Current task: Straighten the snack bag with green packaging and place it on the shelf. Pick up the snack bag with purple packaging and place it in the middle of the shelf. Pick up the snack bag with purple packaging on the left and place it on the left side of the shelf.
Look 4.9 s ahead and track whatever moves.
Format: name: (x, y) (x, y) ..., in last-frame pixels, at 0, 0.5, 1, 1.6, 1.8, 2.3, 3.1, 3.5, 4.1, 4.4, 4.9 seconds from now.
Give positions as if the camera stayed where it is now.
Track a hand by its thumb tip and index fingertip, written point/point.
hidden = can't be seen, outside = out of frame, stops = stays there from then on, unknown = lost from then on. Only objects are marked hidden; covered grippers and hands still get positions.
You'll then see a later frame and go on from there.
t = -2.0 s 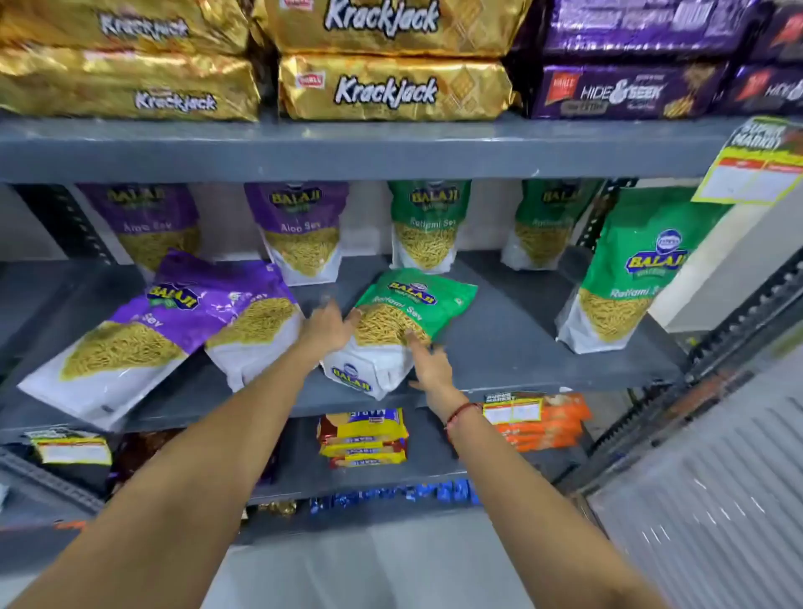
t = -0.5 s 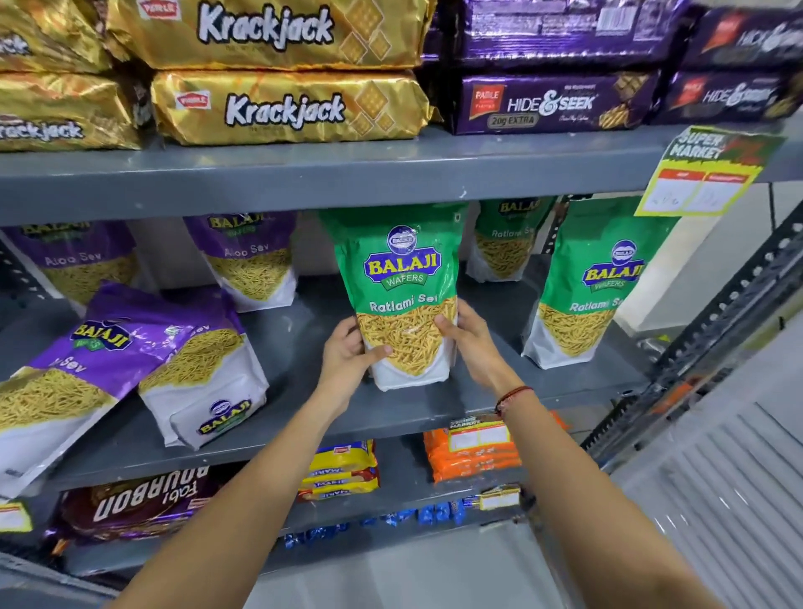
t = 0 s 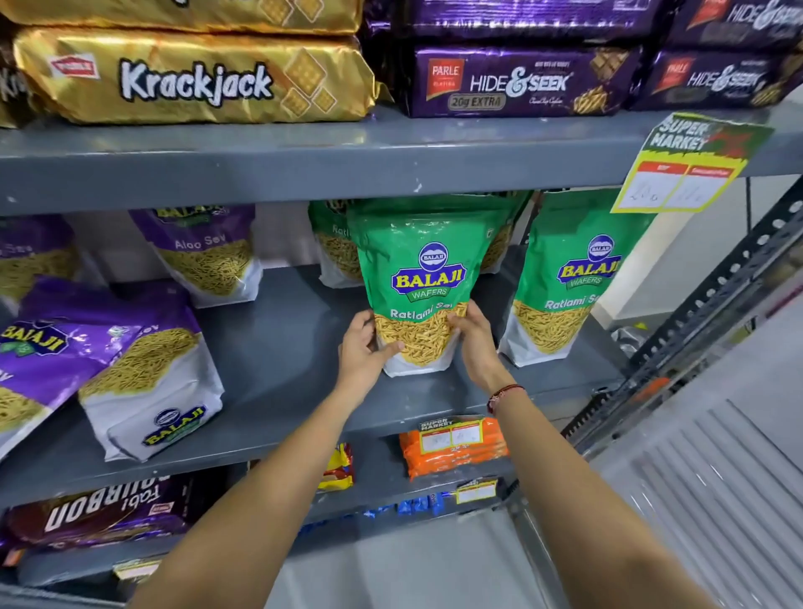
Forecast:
purple Balaji Aloo Sev snack bag: (148, 370) (148, 370) (148, 370) (158, 379) (179, 372) (202, 336) (197, 311) (221, 300) (240, 304) (224, 304) (224, 304)
purple Balaji Aloo Sev snack bag: (35, 364) (35, 364) (35, 364) (35, 364) (35, 364) (35, 364) (35, 364) (35, 364) (35, 364) (21, 393) (11, 404)
left hand: (402, 347)/(382, 317) (329, 331)/(312, 309) (112, 388)/(91, 393) (172, 397)/(185, 409) (212, 406)/(226, 404) (239, 415)/(234, 387) (227, 402)/(208, 368) (230, 390)/(201, 349) (243, 394)/(221, 353) (58, 357)/(53, 348) outside
right hand: (447, 322)/(440, 302) (439, 341)/(464, 329) (215, 359)/(236, 355) (198, 374)/(221, 380) (236, 376)/(256, 375) (275, 390)/(295, 367) (264, 391)/(289, 357) (266, 382)/(291, 339) (275, 387)/(311, 351) (174, 420)/(186, 413) outside

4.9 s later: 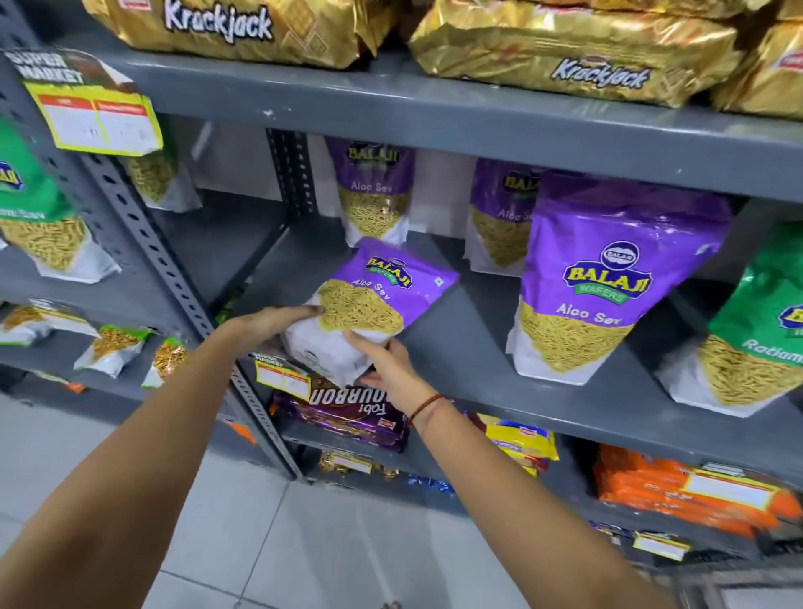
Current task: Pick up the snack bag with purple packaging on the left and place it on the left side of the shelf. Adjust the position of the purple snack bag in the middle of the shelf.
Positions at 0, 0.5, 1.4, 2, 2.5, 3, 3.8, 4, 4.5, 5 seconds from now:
purple Balaji Aloo Sev snack bag: (600, 283) (600, 283) (600, 283) (600, 283) (600, 283) (600, 283) (600, 283) (595, 288) (534, 281) (524, 278)
purple Balaji Aloo Sev snack bag: (366, 308) (367, 257) (369, 249) (350, 248) (321, 242) (318, 244) (309, 242) stops
left hand: (325, 311)/(317, 324) (342, 336)/(336, 316) (349, 330)/(349, 299) (335, 334)/(325, 305) (311, 327)/(303, 299) (310, 333)/(298, 305) (492, 360)/(474, 322) (534, 379)/(517, 325) (478, 368)/(472, 334) (472, 363)/(466, 332)
right hand: (345, 333)/(356, 332) (376, 345)/(394, 304) (379, 330)/(406, 289) (357, 337)/(384, 315) (342, 332)/(366, 308) (339, 335)/(365, 311) (562, 367)/(614, 365) (554, 362)/(596, 332) (507, 364)/(542, 341) (501, 362)/(533, 339)

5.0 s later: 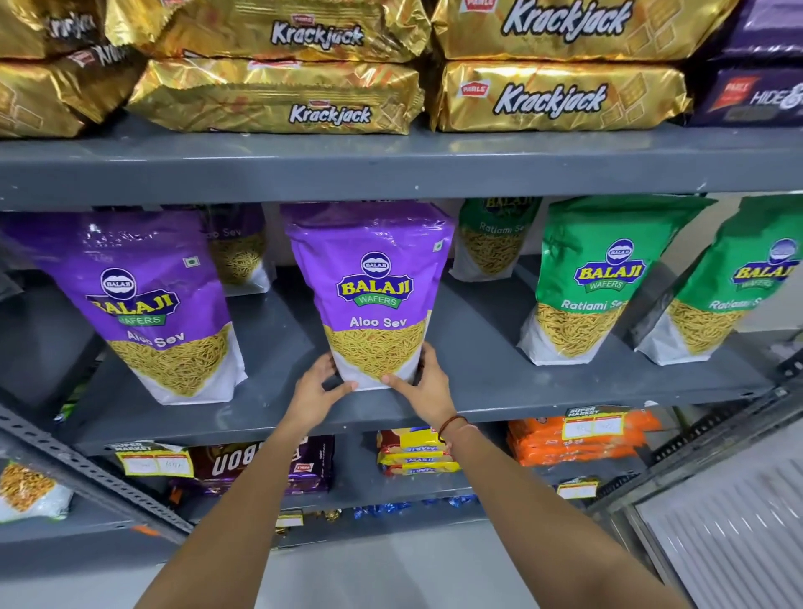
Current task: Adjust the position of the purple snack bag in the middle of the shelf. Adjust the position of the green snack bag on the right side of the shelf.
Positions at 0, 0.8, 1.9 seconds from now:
green Balaji Ratlami Sev snack bag: (600, 281) (600, 281) (576, 288)
left hand: (357, 384)/(347, 356) (379, 392)/(363, 380) (530, 371)/(513, 340)
right hand: (381, 375)/(408, 345) (468, 368)/(482, 352) (557, 367)/(577, 333)

